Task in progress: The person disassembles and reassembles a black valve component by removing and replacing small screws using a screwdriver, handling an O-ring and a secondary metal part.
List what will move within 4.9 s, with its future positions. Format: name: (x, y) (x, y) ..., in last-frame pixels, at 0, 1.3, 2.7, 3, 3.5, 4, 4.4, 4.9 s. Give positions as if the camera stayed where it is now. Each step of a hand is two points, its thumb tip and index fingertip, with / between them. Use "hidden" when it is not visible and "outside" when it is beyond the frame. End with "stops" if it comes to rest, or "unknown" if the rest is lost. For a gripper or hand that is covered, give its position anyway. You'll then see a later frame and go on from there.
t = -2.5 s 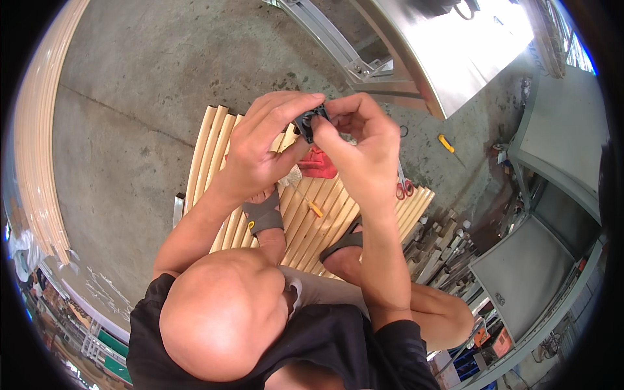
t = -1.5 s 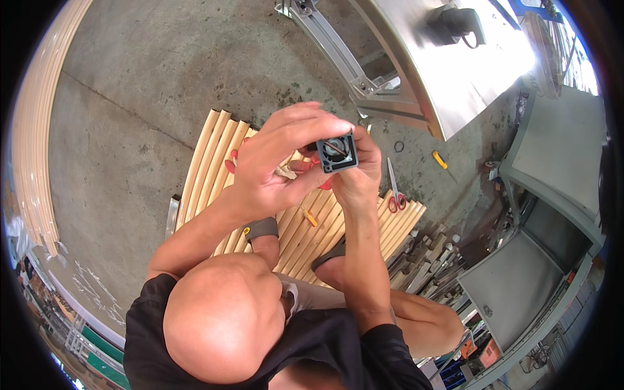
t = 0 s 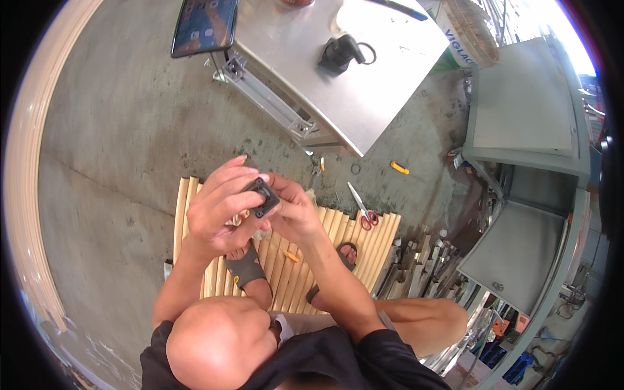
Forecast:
black plastic valve body: (261, 197) (238, 169) (251, 184) (254, 180) (251, 178) (258, 188) (247, 189) (262, 221)
black square valve cover: hidden outside (283, 179) (271, 178) (259, 176) (271, 183) (259, 184) (275, 221)
left hand: (269, 208)/(259, 197) (245, 183)/(227, 156) (261, 204)/(241, 165) (261, 199)/(245, 160) (260, 199)/(249, 156) (271, 209)/(265, 166) (259, 206)/(260, 168) (266, 232)/(280, 206)
right hand: (271, 199)/(252, 184) outside (295, 209)/(278, 152) (280, 202)/(267, 155) (266, 199)/(257, 154) (266, 202)/(273, 166) (265, 209)/(257, 171) (289, 229)/(264, 204)

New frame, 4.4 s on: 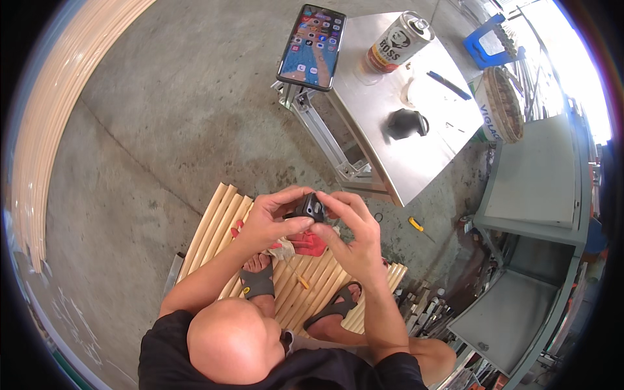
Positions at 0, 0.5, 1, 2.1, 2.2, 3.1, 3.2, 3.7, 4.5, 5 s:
black plastic valve body: (303, 209) (308, 239) (313, 244) (320, 245) (317, 241) (301, 223) (293, 222) (295, 236) (293, 233) (300, 225)
black square valve cover: (315, 208) (319, 241) (324, 246) (331, 250) (328, 246) (310, 225) (301, 223) (306, 237) (303, 240) (308, 230)
left hand: (309, 225)/(315, 194) (310, 248)/(323, 231) (314, 251)/(327, 234) (323, 253)/(332, 240) (323, 250)/(332, 236) (305, 232)/(311, 219) (296, 229)/(305, 214) (290, 244)/(316, 228) (295, 245)/(310, 221) (296, 229)/(319, 213)
right hand: (316, 229)/(321, 196) (329, 251)/(318, 224) (331, 258)/(326, 234) (336, 264)/(337, 239) (345, 260)/(346, 232) (451, 131)/(451, 127) (444, 124)/(445, 121) (390, 224)/(394, 218) (319, 241)/(317, 230) (318, 232)/(318, 219)

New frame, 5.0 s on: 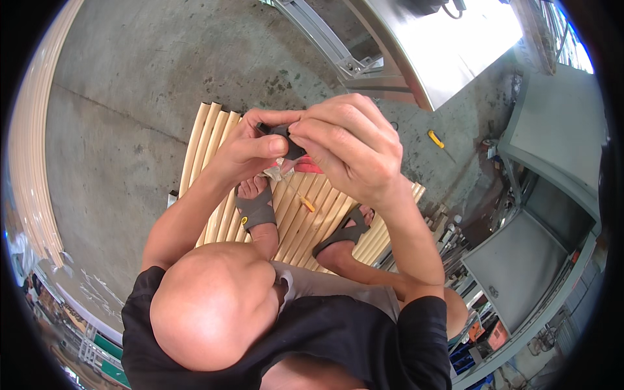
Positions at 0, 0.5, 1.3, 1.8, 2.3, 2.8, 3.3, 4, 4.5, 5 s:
black plastic valve body: (284, 139) (284, 159) (283, 157) (279, 156) (267, 154) (268, 156) (268, 148) (267, 142) (273, 149) (273, 150)
black square valve cover: (295, 145) (294, 164) (294, 160) (292, 159) (281, 155) (281, 157) (282, 150) (281, 144) (288, 151) (287, 151)
yellow and red screwdriver: (308, 204) (308, 204) (308, 204) (307, 203) (366, 181) (349, 176) (351, 172) (350, 173) (339, 172) (337, 173)
small metal screw: hidden hidden (287, 156) (280, 155) (269, 151) (270, 154) (276, 153) (283, 150) hidden hidden
left hand: (275, 146)/(312, 121) (281, 158)/(309, 142) (277, 168)/(305, 144) (268, 170)/(307, 149) (258, 166)/(295, 143) (260, 170)/(295, 145) (271, 168)/(293, 141) (274, 168)/(291, 139) (281, 175)/(297, 143) (283, 177)/(296, 147)
right hand: (308, 147)/(304, 129) (307, 164)/(305, 145) (310, 159)/(307, 140) (305, 207)/(315, 199) (375, 188)/(370, 167) (359, 186)/(351, 165) (358, 185)/(348, 158) (346, 182)/(359, 174) (337, 181)/(356, 173) (335, 184)/(353, 178)

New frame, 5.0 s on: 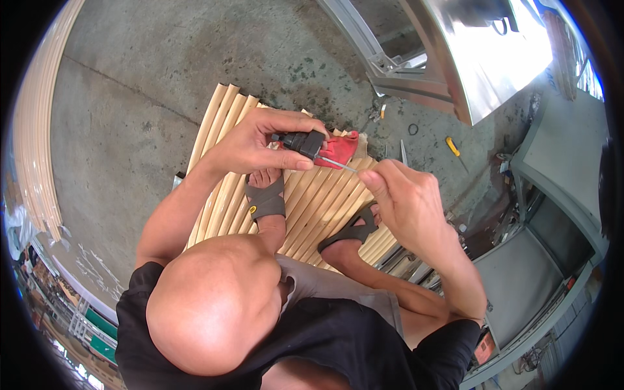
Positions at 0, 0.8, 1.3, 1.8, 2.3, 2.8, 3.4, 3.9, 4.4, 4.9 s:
black plastic valve body: (297, 142) (308, 151) (308, 156) (310, 161) (311, 164) (308, 159) (313, 163) (315, 163) (314, 167) (306, 179)
black square valve cover: (313, 145) (321, 153) (322, 160) (325, 165) (326, 167) (322, 162) (327, 166) (329, 166) (326, 170) (318, 182)
yellow and red screwdriver: (366, 175) (356, 182) (357, 187) (355, 189) (358, 188) (354, 181) (359, 186) (375, 208) (353, 191) (347, 206)
left hand: (307, 173)/(322, 142) (315, 180)/(332, 147) (315, 183)/(332, 151) (318, 188)/(335, 155) (319, 191)/(337, 154) (318, 186)/(334, 151) (318, 190)/(336, 157) (322, 188)/(340, 152) (315, 192)/(336, 159) (309, 201)/(332, 170)
right hand: (360, 186)/(379, 182) (350, 184)/(355, 181) (350, 197)/(352, 182) (350, 192)/(351, 183) (359, 196)/(359, 185) (373, 197)/(356, 177) (363, 197)/(360, 185) (354, 191)/(345, 197) (369, 213)/(351, 182) (347, 205)/(340, 205)

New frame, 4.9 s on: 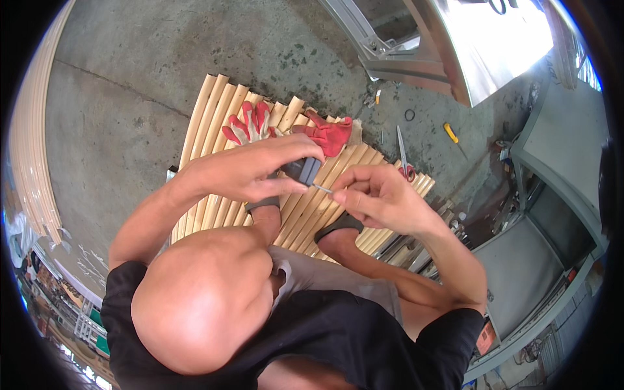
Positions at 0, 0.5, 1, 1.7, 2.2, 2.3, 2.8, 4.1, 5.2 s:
black plastic valve body: (296, 169) (291, 168) (296, 157) (308, 147) (301, 156) (300, 154) (302, 144) (258, 108) (337, 131)
black square valve cover: (310, 172) (307, 170) (311, 162) (322, 155) (315, 163) (314, 162) (314, 149) (264, 116) (347, 136)
yellow and red screwdriver: (341, 196) (338, 190) (343, 182) (349, 141) (339, 155) (338, 155) (339, 141) hidden (399, 181)
left hand: (300, 191)/(324, 159) (305, 192)/(320, 156) (309, 183)/(319, 153) (296, 150)/(338, 130) (283, 162)/(329, 140) (281, 162)/(328, 140) (281, 148)/(328, 127) (245, 118)/(262, 87) (353, 156)/(349, 126)
right hand: (340, 195)/(334, 195) (363, 231)/(340, 176) (354, 203)/(345, 169) (330, 176)/(327, 127) (328, 180)/(324, 138) (327, 180)/(324, 139) (326, 173)/(318, 124) (332, 183)/(334, 151) (401, 186)/(393, 178)

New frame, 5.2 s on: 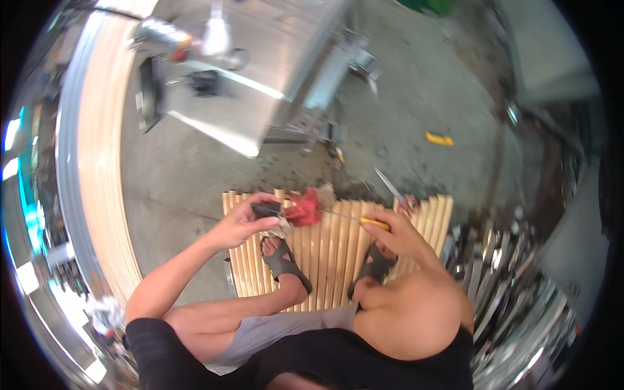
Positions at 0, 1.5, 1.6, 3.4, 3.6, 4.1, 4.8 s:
black plastic valve body: (263, 209) (181, 208) (181, 208) (186, 210) (189, 212) (195, 212) (186, 204)
black square valve cover: (274, 209) (187, 207) (187, 207) (194, 208) (197, 211) (203, 210) (196, 200)
yellow and red screwdriver: (369, 222) (210, 202) (207, 203) (218, 219) (218, 218) (241, 215) (235, 203)
left hand: (278, 220)/(281, 200) (179, 222)/(191, 187) (179, 222)/(191, 187) (196, 229)/(195, 191) (200, 233)/(197, 194) (207, 228)/(202, 195) (202, 219)/(193, 184)
right hand: (367, 227)/(366, 221) (204, 208)/(215, 203) (201, 211)/(212, 207) (208, 220)/(227, 217) (206, 210)/(243, 240) (236, 226)/(249, 216) (233, 212)/(240, 203)

